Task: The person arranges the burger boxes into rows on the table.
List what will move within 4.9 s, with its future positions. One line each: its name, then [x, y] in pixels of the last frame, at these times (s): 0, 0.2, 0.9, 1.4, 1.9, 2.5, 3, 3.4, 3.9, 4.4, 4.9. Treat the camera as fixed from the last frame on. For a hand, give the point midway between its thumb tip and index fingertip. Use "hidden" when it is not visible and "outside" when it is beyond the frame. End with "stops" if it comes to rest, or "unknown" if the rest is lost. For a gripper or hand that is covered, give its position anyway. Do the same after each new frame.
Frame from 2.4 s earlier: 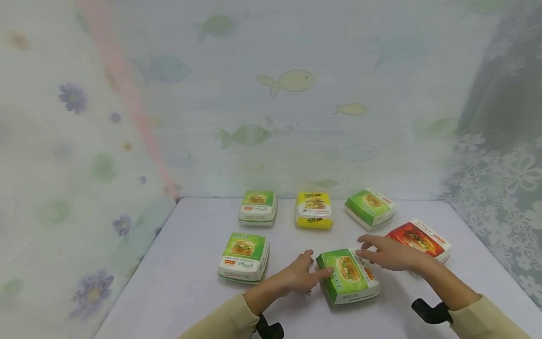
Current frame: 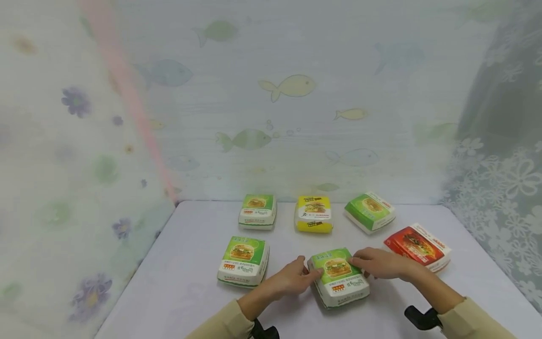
green and white burger box: [338, 277] [338, 276] [324, 268] [316, 265] stops
left hand: [311, 266] [311, 263] [304, 256] [296, 251] [300, 237] [341, 218] [362, 212] [355, 214] [351, 211] stops
right hand: [348, 262] [350, 268] [339, 267] [331, 265] [340, 259] [374, 223] [386, 201] [383, 207] [387, 211] [384, 199] [389, 207]

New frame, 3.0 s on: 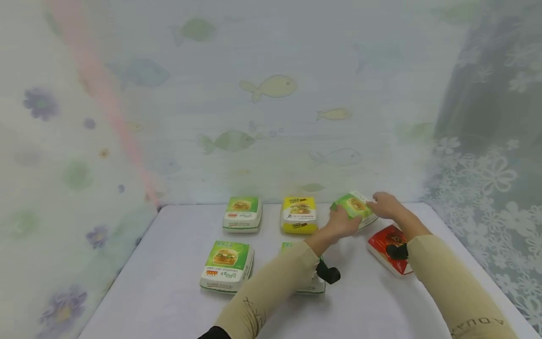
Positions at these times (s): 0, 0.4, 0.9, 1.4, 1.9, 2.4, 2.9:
left hand: [346, 212] [340, 214] [336, 211] [333, 214] [335, 213] [339, 218] [340, 214]

